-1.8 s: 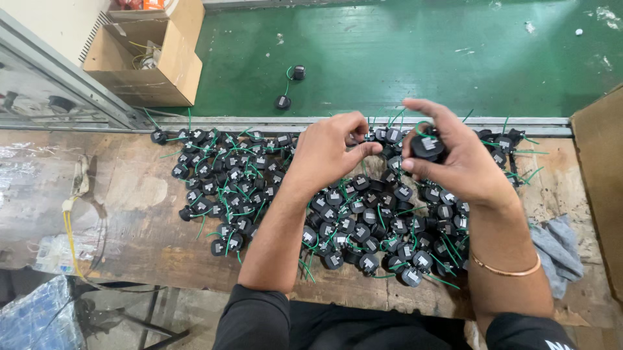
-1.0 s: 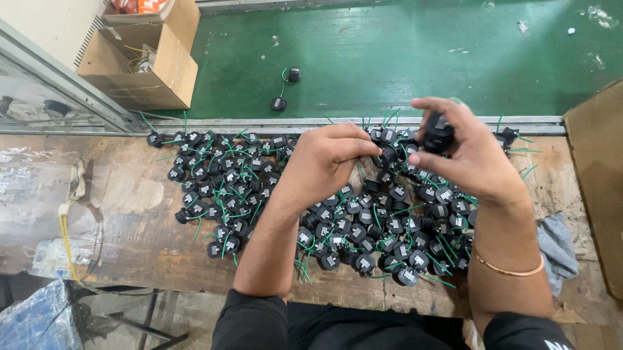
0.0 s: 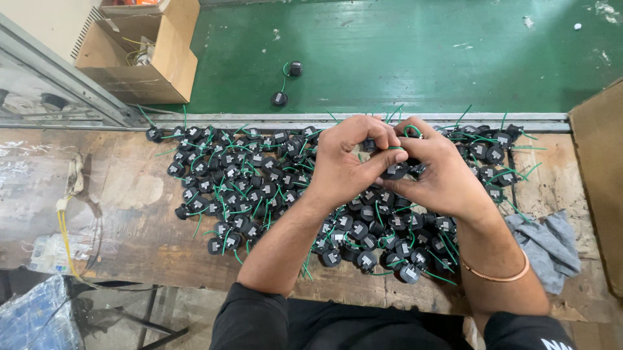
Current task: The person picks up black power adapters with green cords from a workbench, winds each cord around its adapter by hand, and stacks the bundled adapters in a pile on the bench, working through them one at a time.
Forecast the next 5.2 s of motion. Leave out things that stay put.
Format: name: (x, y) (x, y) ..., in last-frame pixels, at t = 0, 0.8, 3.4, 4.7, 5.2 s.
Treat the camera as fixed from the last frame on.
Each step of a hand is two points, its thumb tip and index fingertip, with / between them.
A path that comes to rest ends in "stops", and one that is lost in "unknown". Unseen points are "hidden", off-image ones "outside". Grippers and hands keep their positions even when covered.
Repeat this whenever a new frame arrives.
black adapter with green cord: (416, 167) (460, 127) hidden hidden hidden
black adapter with green cord: (394, 169) (490, 137) hidden hidden hidden
black adapter with green cord: hidden hidden hidden (387, 214) (396, 190)
left hand: (406, 153)/(383, 143) (332, 140)/(332, 141) (313, 142)/(316, 131) (393, 188)/(399, 182) (408, 180)/(396, 165)
right hand: (384, 184)/(384, 154) (438, 143)/(470, 137) (618, 94)/outside (377, 243)/(361, 220) (373, 211)/(380, 188)

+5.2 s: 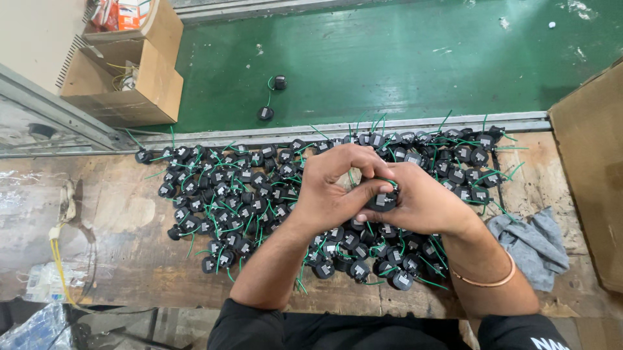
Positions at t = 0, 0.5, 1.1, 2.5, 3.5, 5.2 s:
black adapter with green cord: (383, 198) (444, 150) (387, 180) (421, 155) hidden hidden
black adapter with green cord: hidden hidden (367, 176) (404, 147) (430, 140) hidden
left hand: (392, 189)/(380, 174) (329, 143)/(320, 118) (360, 145)/(355, 130) (313, 152)/(309, 147) (309, 140)/(310, 139) (378, 156)/(377, 127)
right hand: (362, 219)/(368, 197) (414, 162)/(428, 99) (367, 199)/(359, 155) (387, 158)/(393, 130) (408, 141)/(399, 128) outside

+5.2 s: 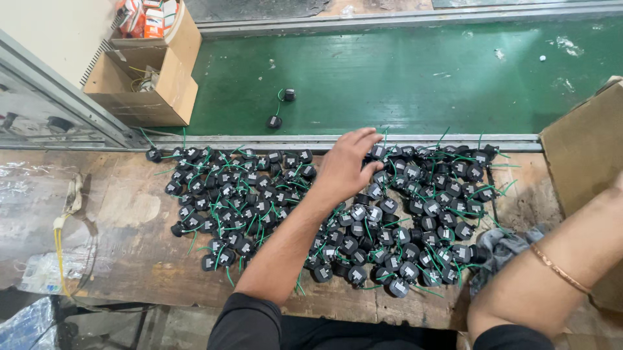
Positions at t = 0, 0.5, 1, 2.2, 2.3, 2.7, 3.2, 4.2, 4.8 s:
black adapter with green cord: hidden hidden hidden (392, 184) (386, 178) (442, 153) (450, 152) (402, 184) hidden
black adapter with green cord: hidden hidden hidden hidden hidden hidden hidden (383, 183) (452, 149)
left hand: (379, 168)/(379, 141) (361, 188)/(363, 174) (348, 174)/(352, 164) (379, 181)/(378, 170) (389, 175)/(377, 166) (375, 160)/(369, 148) (384, 177)/(389, 169) (390, 171)/(376, 157) (366, 208)/(365, 191)

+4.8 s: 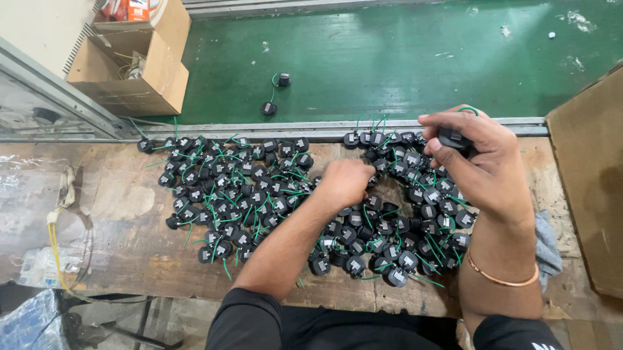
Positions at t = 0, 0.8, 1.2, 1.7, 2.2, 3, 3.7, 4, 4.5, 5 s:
black adapter with green cord: hidden hidden hidden hidden (440, 135) (459, 134) hidden hidden hidden (488, 140)
black adapter with green cord: (455, 136) (421, 151) (395, 173) (425, 146) (461, 114) (482, 116) hidden hidden hidden (512, 129)
black adapter with green cord: (372, 180) (403, 155) (372, 174) (373, 166) (486, 96) (518, 129) (420, 174) (404, 185) (408, 180) (560, 151)
black adapter with green cord: hidden hidden hidden hidden hidden (371, 152) (386, 163) (374, 175) (381, 170) (540, 119)
left hand: (366, 196)/(365, 178) (397, 166)/(396, 157) (358, 136)/(360, 118) (383, 151)/(363, 145) (389, 176)/(388, 147) (368, 156)/(370, 144) (371, 160)/(371, 147) (378, 161)/(366, 149) (383, 158)/(365, 149) (380, 225)/(386, 218)
right hand: (433, 141)/(426, 117) (408, 165)/(398, 144) (387, 181)/(374, 166) (380, 176)/(379, 152) (490, 118)/(474, 97) (495, 120)/(485, 101) (377, 189)/(380, 155) (366, 195)/(371, 159) (369, 188)/(376, 152) (519, 145)/(530, 113)

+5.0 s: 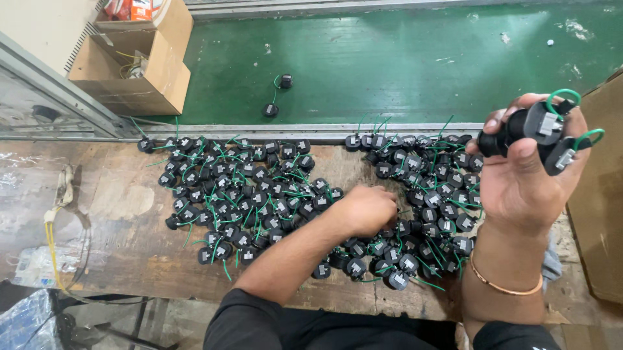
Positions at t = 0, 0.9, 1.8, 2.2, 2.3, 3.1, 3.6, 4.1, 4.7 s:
black adapter with green cord: (490, 144) (449, 141) hidden hidden hidden hidden hidden hidden hidden
black adapter with green cord: (513, 133) (470, 127) hidden hidden hidden hidden hidden hidden hidden
black adapter with green cord: (561, 156) (512, 129) (415, 183) (435, 177) (419, 189) hidden hidden hidden hidden
black adapter with green cord: (541, 123) (493, 109) (400, 157) (427, 147) (410, 160) hidden hidden hidden hidden
black adapter with green cord: hidden hidden (360, 188) (380, 160) (368, 177) hidden hidden hidden hidden
black adapter with green cord: hidden hidden hidden hidden hidden hidden hidden (359, 182) (386, 210)
left hand: (379, 228)/(386, 221) (353, 179)/(370, 175) (347, 156)/(348, 150) (375, 166)/(366, 156) (374, 160)/(360, 157) (384, 220)/(386, 185) (367, 201)/(373, 199) (356, 183)/(364, 181) (385, 192)/(390, 186)
right hand: (520, 149)/(531, 118) (509, 122)/(484, 102) (375, 201)/(381, 152) (382, 179)/(411, 135) (373, 188)/(398, 149) unknown

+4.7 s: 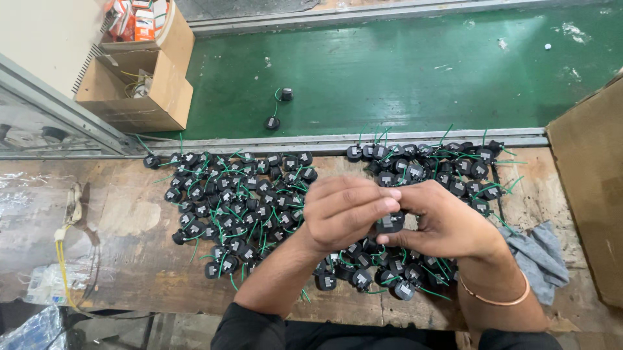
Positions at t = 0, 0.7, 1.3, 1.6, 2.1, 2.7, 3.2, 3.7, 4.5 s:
black adapter with green cord: (389, 222) (393, 206) (445, 174) (451, 167) (442, 170) (430, 181) hidden hidden hidden
black adapter with green cord: hidden hidden hidden (395, 213) (380, 185) (409, 181) (451, 173) (451, 173) (414, 173)
black adapter with green cord: hidden hidden hidden hidden (387, 211) (387, 211) (387, 211) (385, 201) (381, 179)
left hand: (387, 204)/(392, 199) (396, 199)/(385, 187) (385, 222)/(390, 213) (388, 225)/(395, 213) (381, 182)/(385, 169) (398, 200)/(396, 181) (393, 182)/(388, 165) (379, 203)/(388, 197) (401, 189)/(388, 150)
right hand: (383, 240)/(377, 211) (389, 215)/(387, 191) (420, 179)/(445, 121) (428, 169)/(429, 140) (410, 187)/(413, 130) (402, 197)/(405, 175) (416, 182)/(432, 161) (420, 178)/(420, 150) (383, 191)/(392, 148)

